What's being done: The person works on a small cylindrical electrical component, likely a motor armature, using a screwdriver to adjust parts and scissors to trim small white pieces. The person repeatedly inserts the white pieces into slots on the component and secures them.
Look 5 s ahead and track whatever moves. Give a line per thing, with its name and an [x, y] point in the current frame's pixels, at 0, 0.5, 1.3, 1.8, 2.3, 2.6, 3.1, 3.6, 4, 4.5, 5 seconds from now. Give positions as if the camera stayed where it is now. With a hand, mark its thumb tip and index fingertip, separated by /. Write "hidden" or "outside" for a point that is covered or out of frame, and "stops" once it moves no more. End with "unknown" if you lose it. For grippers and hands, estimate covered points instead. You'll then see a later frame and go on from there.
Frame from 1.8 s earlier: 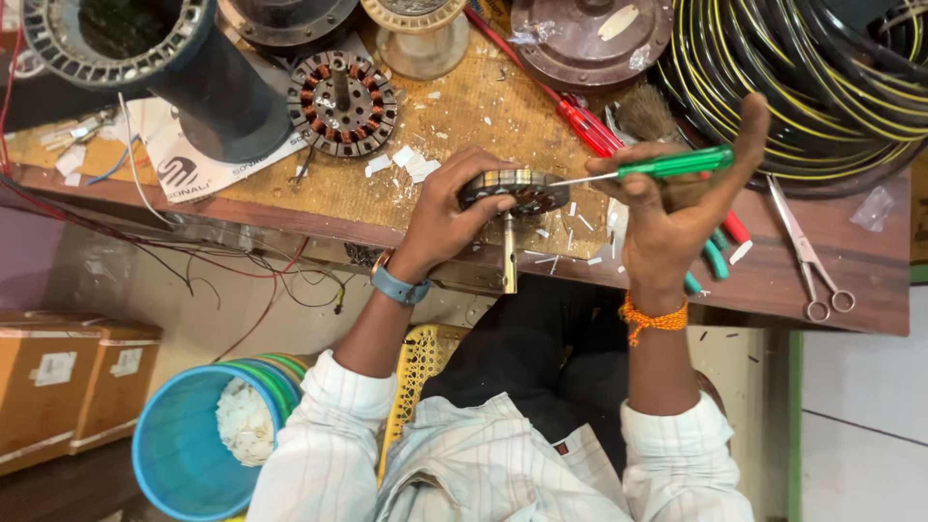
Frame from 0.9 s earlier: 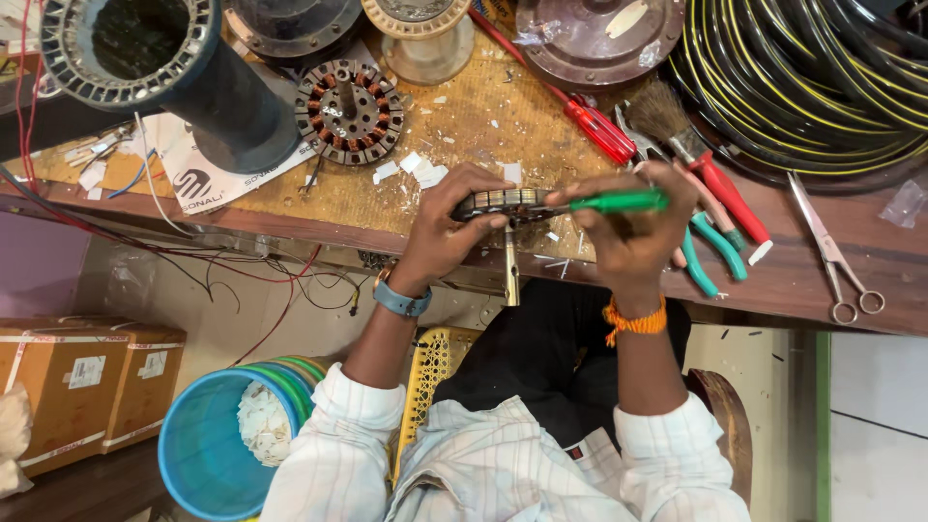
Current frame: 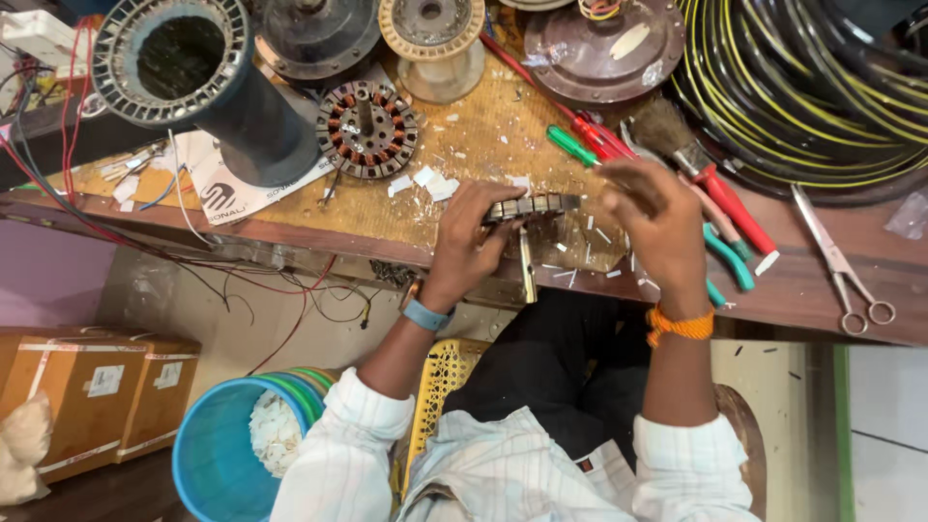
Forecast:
metal scissors: [837, 262] [837, 262] [837, 262] [837, 262] [837, 262] [837, 262] [837, 262] [837, 262] [837, 262] [837, 262] [831, 319]
small white paper piece: [399, 184] [399, 184] [399, 184] [399, 184] [399, 184] hidden hidden hidden hidden [404, 181] [481, 239]
left hand: [515, 220]/[519, 189] [527, 235]/[524, 197] [510, 229]/[513, 198] [519, 231]/[517, 197] [409, 163]/[404, 161] [420, 180]/[426, 159] [423, 185]/[409, 174] [420, 178]/[417, 157] [420, 174]/[416, 160] [415, 184]/[393, 169] [401, 241]/[393, 236]
right hand: [598, 197]/[605, 163] [556, 227]/[549, 174] [550, 229]/[534, 187] [550, 227]/[540, 188] [545, 235]/[558, 163] [616, 216]/[626, 151] [736, 243]/[719, 204] [910, 312]/[909, 278] [867, 298]/[838, 297] [899, 329]/[906, 327] [815, 373]/[859, 340]

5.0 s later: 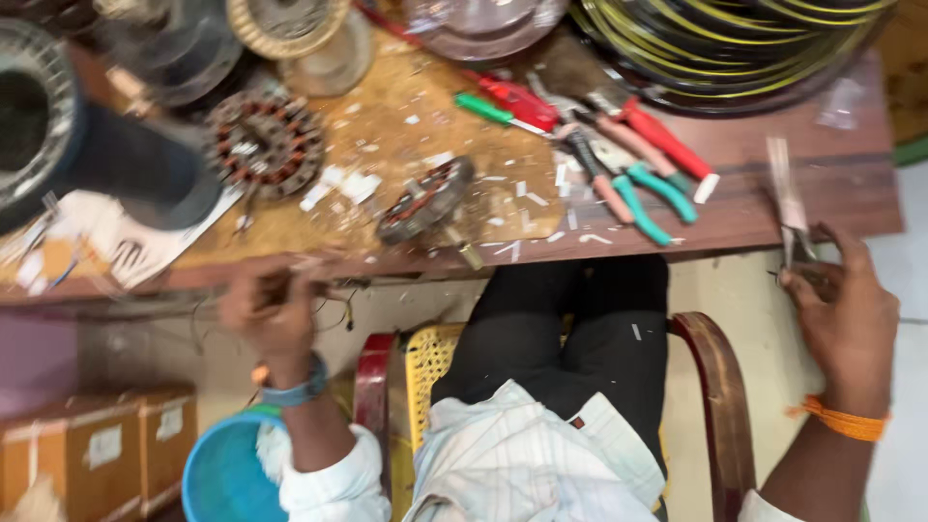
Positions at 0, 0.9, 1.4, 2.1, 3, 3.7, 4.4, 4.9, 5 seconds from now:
metal scissors: [792, 218] [677, 269] [649, 272] [614, 288] [573, 311] [565, 309] [674, 301] [699, 280] [689, 276]
small white paper piece: [396, 232] [576, 311] [578, 294] [582, 270] [566, 271] [548, 268] [532, 266] hidden hidden
left hand: [311, 257]/[299, 254] [570, 304]/[570, 297] [569, 310]/[578, 295] [570, 269]/[573, 248] [557, 262]/[556, 260] [542, 256]/[539, 257] [530, 260]/[538, 255] [573, 312]/[589, 300] [569, 322]/[600, 304]
right hand: [785, 278]/[824, 233] [580, 319]/[590, 300] [574, 296]/[585, 283] [578, 353]/[571, 322] [584, 405]/[549, 355] [577, 394]/[552, 361] [608, 381]/[605, 355] [592, 309]/[604, 283] [591, 307]/[601, 283]

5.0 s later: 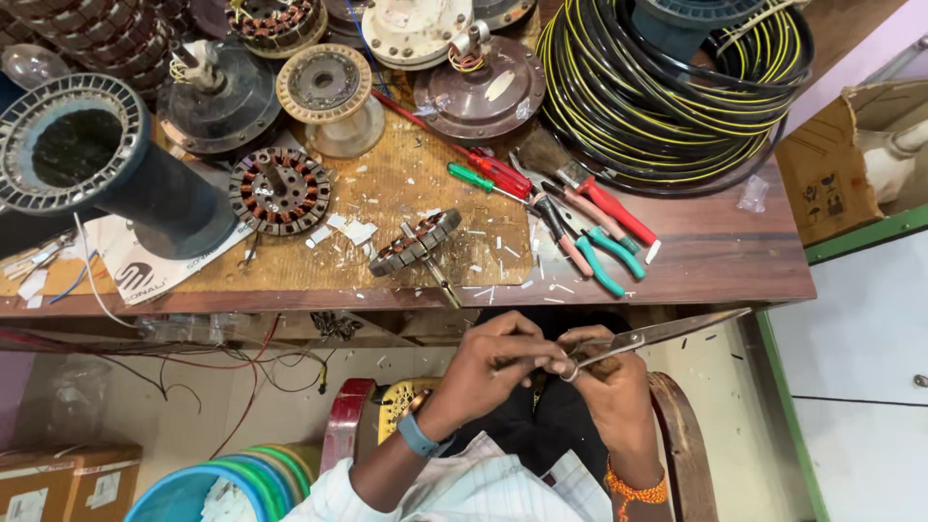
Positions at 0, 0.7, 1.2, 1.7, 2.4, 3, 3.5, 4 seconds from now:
metal scissors: [638, 338] [643, 372] [630, 338] [538, 371] [521, 368] [518, 374] [633, 325] [618, 344]
left hand: [535, 367]/[560, 348] [549, 367]/[548, 361] [535, 360]/[548, 354] [515, 326]/[515, 320] [503, 325]/[503, 324] [498, 326]/[498, 331] [506, 325]/[508, 322] [505, 332]/[515, 330]
right hand: [556, 361]/[564, 341] [554, 367]/[569, 354] [548, 362]/[563, 348] [533, 473]/[505, 408] [533, 464]/[508, 424] [539, 461]/[520, 437] [574, 367]/[576, 329] [538, 353]/[558, 342]

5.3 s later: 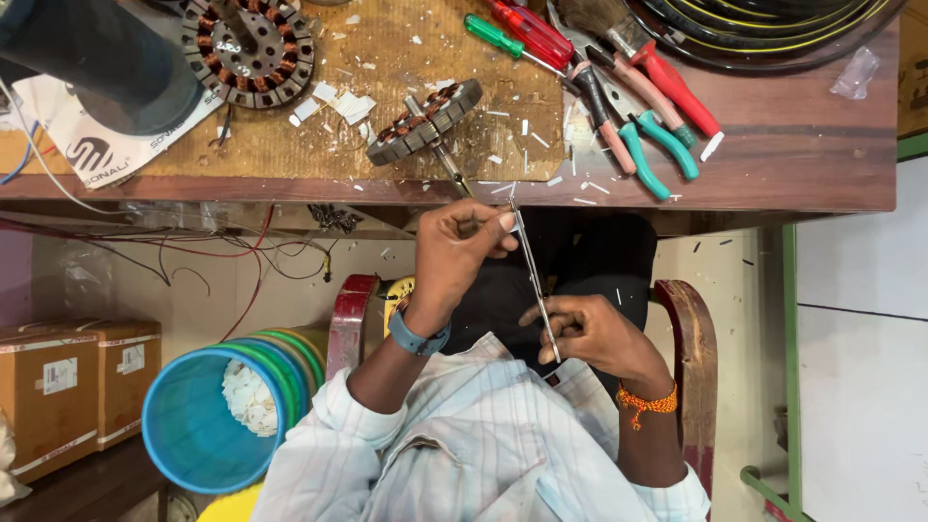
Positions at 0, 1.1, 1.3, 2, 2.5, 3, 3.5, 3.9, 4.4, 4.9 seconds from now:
metal scissors: [534, 276] [795, 126] stops
small white paper piece: [515, 223] [516, 263] [525, 251] [548, 263] [547, 256] [541, 253] [546, 261] [550, 267] [548, 270] [534, 258]
left hand: [508, 217]/[508, 224] [503, 264]/[503, 258] [517, 250]/[514, 245] [538, 264]/[544, 255] [535, 257]/[534, 252] [545, 251]/[540, 239] [543, 257]/[545, 244] [544, 272]/[541, 266] [537, 277]/[528, 269] [526, 255]/[523, 242]
right hand: [540, 360]/[528, 327] [826, 193]/[813, 146] [566, 265]/[561, 231] [553, 264]/[567, 264] [551, 258]/[555, 249] [556, 255]/[555, 249] [562, 250]/[571, 245] [555, 267]/[565, 266] [559, 272]/[559, 257] [542, 247]/[546, 239]

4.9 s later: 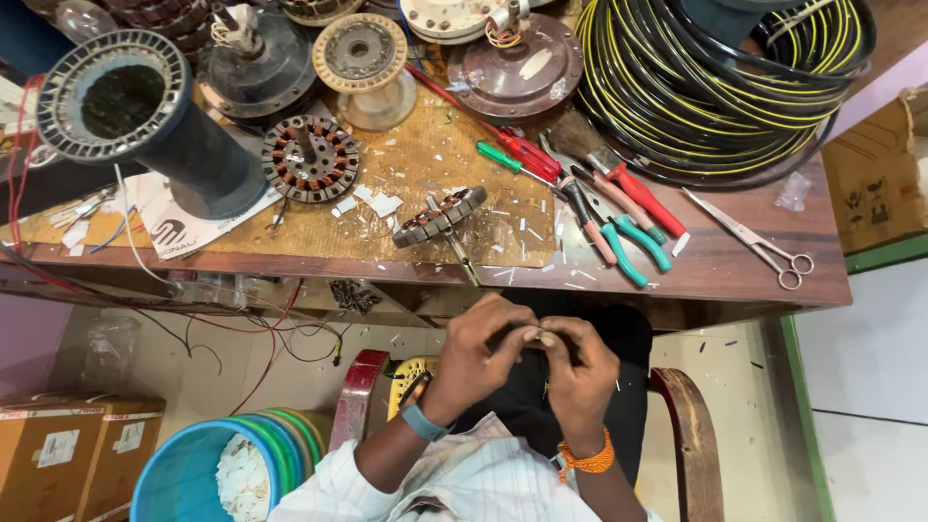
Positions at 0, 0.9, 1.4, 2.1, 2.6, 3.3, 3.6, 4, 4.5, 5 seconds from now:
motor armature with shaft: [439, 218] [439, 218] [439, 218] [459, 223] [455, 214] [457, 218] [458, 218] [459, 220] [454, 230] [458, 233]
small white paper piece: [538, 335] [537, 362] [550, 367] [626, 329] [478, 240] [477, 251] [498, 221] [471, 229] [470, 236] [470, 239]
left hand: [531, 330]/[529, 320] [531, 365]/[530, 360] [534, 365]/[529, 337] [460, 237]/[438, 175] [469, 236]/[432, 155] [460, 232]/[466, 198] [471, 236]/[466, 204] [469, 236]/[465, 210] [470, 248]/[475, 223] [468, 253]/[470, 226]
right hand: [545, 328]/[548, 322] [545, 357]/[548, 361] [555, 360]/[560, 361] [625, 329]/[635, 325] [489, 237]/[489, 236] [488, 242]/[490, 240] [503, 218]/[506, 214] [487, 226]/[478, 220] [483, 237]/[481, 226] [486, 239]/[480, 231]

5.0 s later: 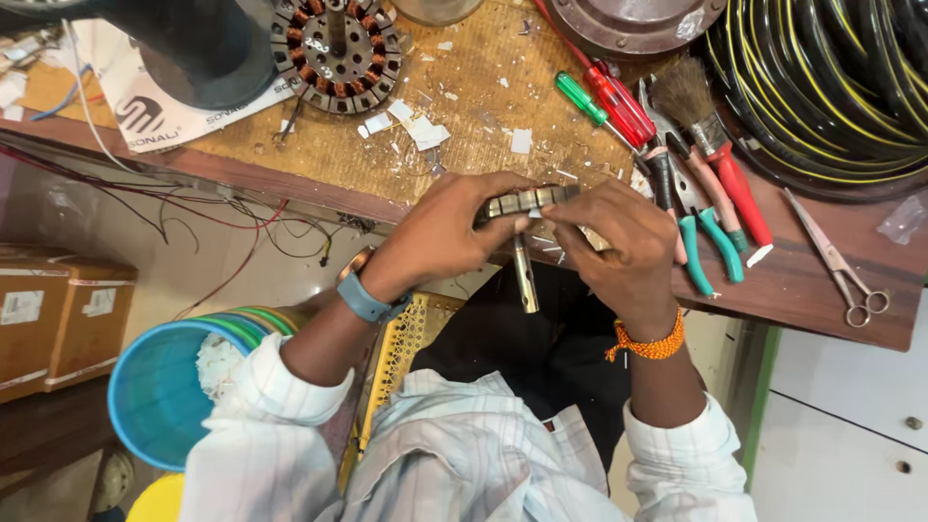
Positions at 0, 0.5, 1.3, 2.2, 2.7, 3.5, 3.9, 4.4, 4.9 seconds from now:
motor armature with shaft: [522, 202] [541, 201] [536, 200] [538, 206] [523, 218] [530, 228] [537, 240] [546, 225] [579, 184]
small white paper piece: [535, 213] [548, 214] [546, 210] [536, 219] [530, 223] [530, 233] [530, 237] [543, 225] [573, 188]
left hand: [523, 224]/[530, 186] [538, 225]/[542, 181] [534, 225]/[539, 179] [528, 229]/[548, 183] [516, 239]/[540, 190] [500, 250]/[537, 194] [516, 254]/[539, 205] [535, 243]/[536, 192] [568, 201]/[550, 161]
right hand: [554, 217]/[553, 209] [563, 221]/[560, 213] [547, 216]/[549, 212] [556, 240]/[543, 216] [544, 233]/[565, 191] [559, 244]/[546, 186] [539, 251]/[551, 198] [553, 234]/[569, 193] [573, 198]/[598, 145]

